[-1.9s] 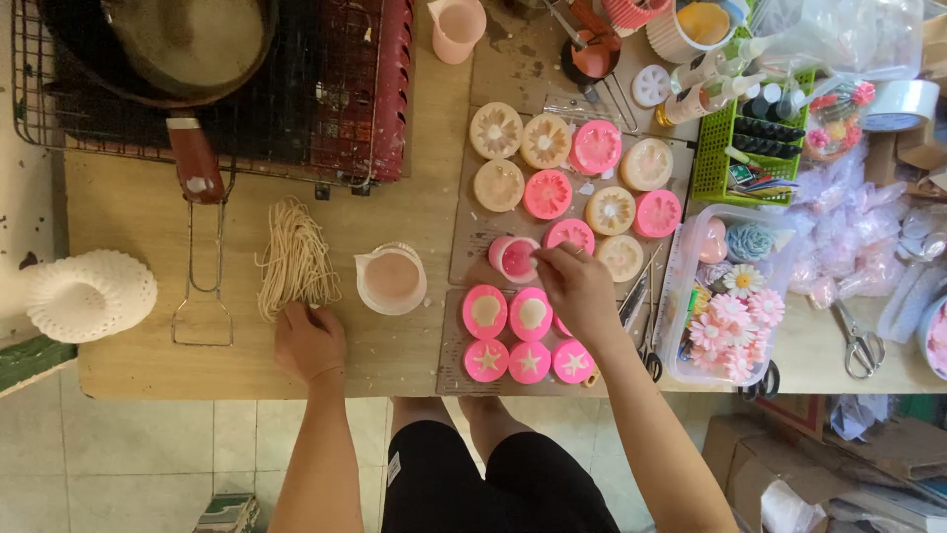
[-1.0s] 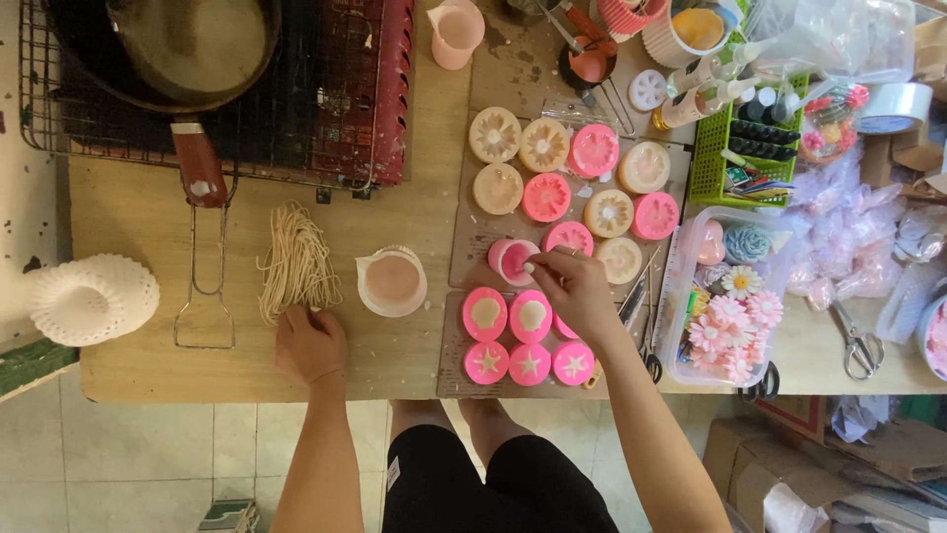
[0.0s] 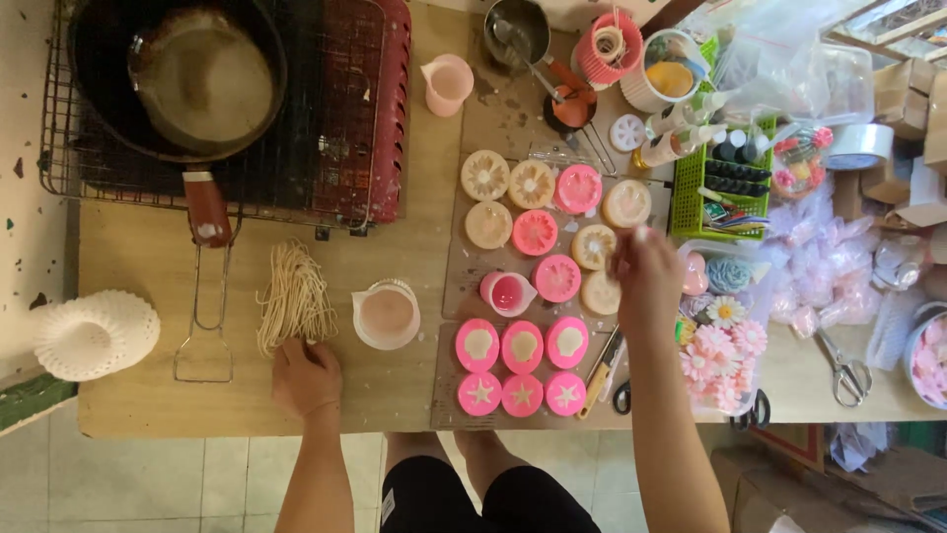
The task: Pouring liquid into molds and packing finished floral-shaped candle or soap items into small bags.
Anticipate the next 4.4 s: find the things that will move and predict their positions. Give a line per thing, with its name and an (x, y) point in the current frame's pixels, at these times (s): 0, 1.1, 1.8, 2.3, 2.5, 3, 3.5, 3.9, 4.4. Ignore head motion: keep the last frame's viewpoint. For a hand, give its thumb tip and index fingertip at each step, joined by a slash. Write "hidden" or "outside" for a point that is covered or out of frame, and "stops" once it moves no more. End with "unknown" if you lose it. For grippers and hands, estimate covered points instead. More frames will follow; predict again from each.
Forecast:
small pink pouring cup: (506, 293) (506, 293) (506, 293) (508, 272) (507, 272) (503, 270) (550, 240) (581, 198) (586, 198)
right hand: (641, 233)/(626, 240) (494, 297)/(513, 260) (490, 303)/(534, 274) (507, 296)/(524, 277) (508, 296)/(524, 280) (513, 291)/(520, 283) (572, 254)/(577, 246) (602, 208)/(610, 198) (609, 202)/(613, 193)

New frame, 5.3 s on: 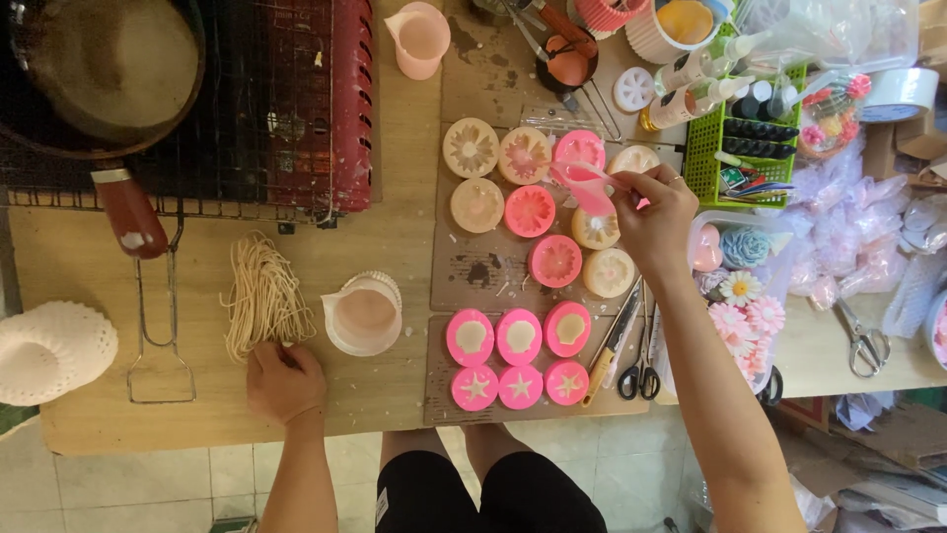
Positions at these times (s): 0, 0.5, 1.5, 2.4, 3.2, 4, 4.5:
small pink pouring cup: (584, 187) (585, 184) (586, 182) (579, 174) (528, 170) stops
right hand: (618, 187)/(617, 173) (619, 183)/(618, 171) (617, 181)/(616, 169) (609, 175)/(613, 160) (553, 159)/(546, 149) (558, 159)/(550, 152) (563, 159)/(554, 148)

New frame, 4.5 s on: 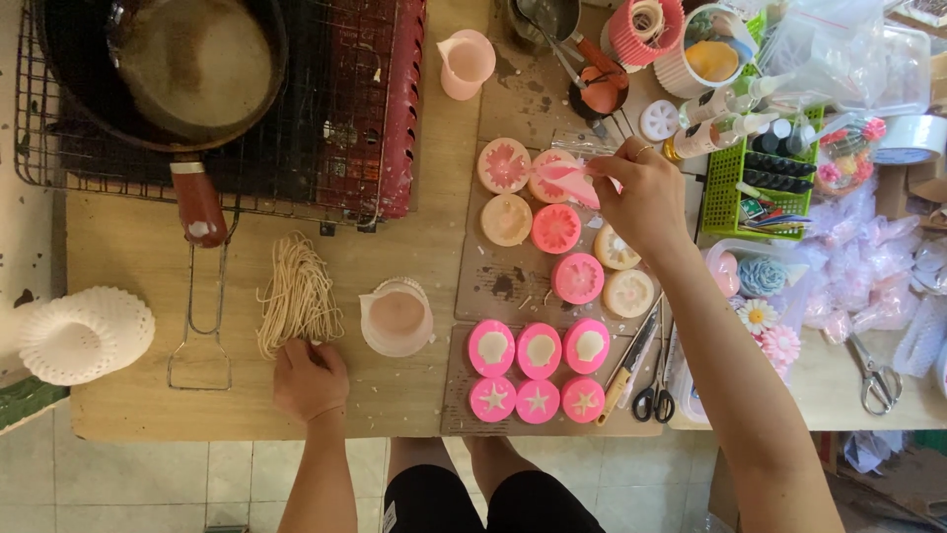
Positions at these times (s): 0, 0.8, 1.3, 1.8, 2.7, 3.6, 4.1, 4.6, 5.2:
small pink pouring cup: (570, 184) (631, 225) (660, 289) (662, 253) (661, 244) (665, 242) (670, 241) (728, 239) (719, 267)
left hand: (316, 345)/(310, 353) (315, 349)/(306, 358) (310, 357)/(303, 367) (317, 357)/(312, 369) (319, 356)/(313, 370) (319, 358)/(314, 371) (316, 358)/(314, 371) (311, 356)/(308, 371) (313, 349)/(306, 361)
right hand: (598, 177)/(591, 165) (664, 231)/(672, 221) (689, 292)/(695, 285) (685, 256)/(686, 247) (681, 246)/(681, 240) (686, 244)/(683, 237) (694, 242)/(693, 235) (763, 252)/(771, 243) (758, 278)/(775, 264)

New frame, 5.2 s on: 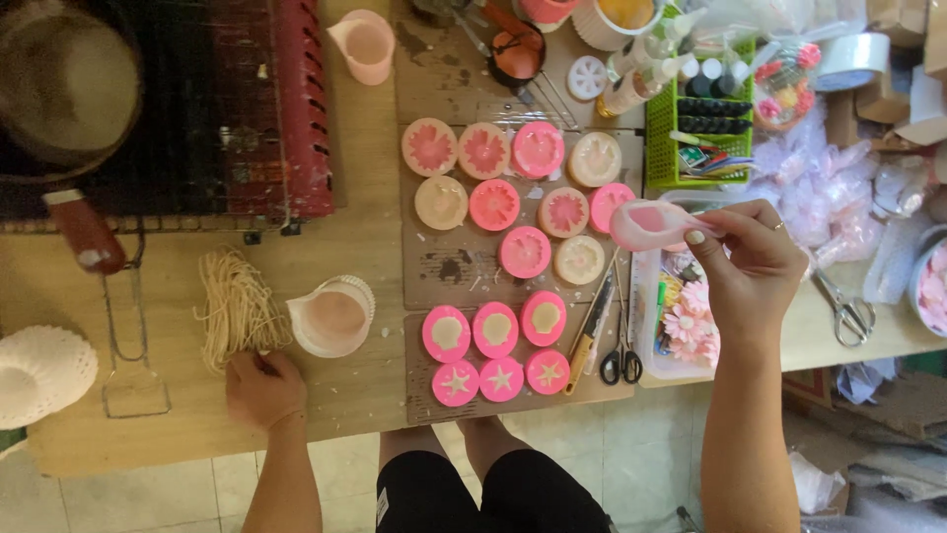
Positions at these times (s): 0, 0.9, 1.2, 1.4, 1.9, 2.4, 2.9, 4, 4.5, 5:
small pink pouring cup: (651, 225) (516, 192) (518, 174) (522, 169) (528, 168) (530, 165) (482, 153) (481, 157) (484, 85) (458, 57)
right hand: (689, 232)/(703, 217) (577, 191)/(579, 176) (563, 167)/(563, 156) (562, 160)/(561, 152) (569, 161)/(560, 155) (573, 158)/(569, 146) (528, 141)/(520, 132) (528, 148)/(524, 134) (533, 86)/(539, 78) (485, 76)/(498, 56)

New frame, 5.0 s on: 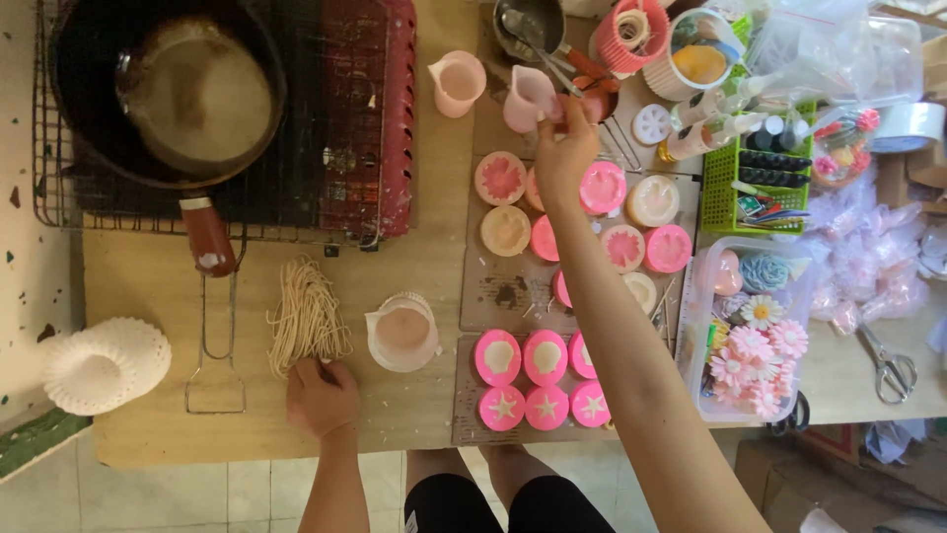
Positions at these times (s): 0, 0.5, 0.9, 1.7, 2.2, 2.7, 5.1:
small pink pouring cup: (528, 99) (513, 118) (513, 118) (513, 118) (513, 118) (513, 118) hidden
crumpled pink-stained tissue: hidden hidden hidden outside outside (579, 520) hidden
left hand: (327, 362)/(318, 367) (328, 387)/(320, 400) (345, 398)/(333, 403) (467, 515)/(513, 507) outside/(539, 482) (585, 522)/(601, 506) unknown
right hand: (546, 114)/(560, 97) (523, 406)/(524, 385) (551, 501)/(552, 476) outside outside/(521, 524) (575, 501)/(567, 494) (558, 432)/(562, 430)

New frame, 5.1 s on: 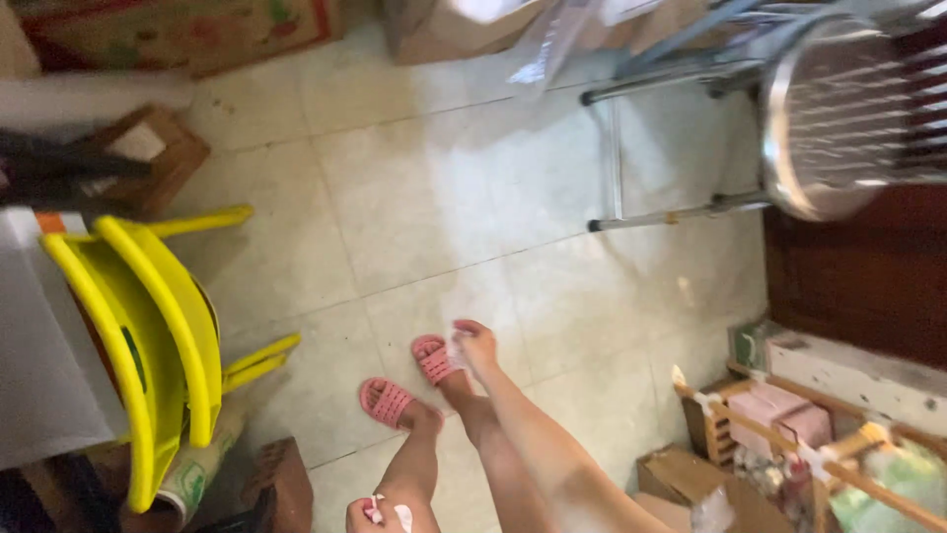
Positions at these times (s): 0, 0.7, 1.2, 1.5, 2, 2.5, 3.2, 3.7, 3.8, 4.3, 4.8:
small clear bubble wrap bag: (460, 349) (629, 272) hidden outside hidden hidden hidden hidden hidden hidden hidden
right hand: (459, 333)/(457, 320) (643, 291)/(650, 264) unknown

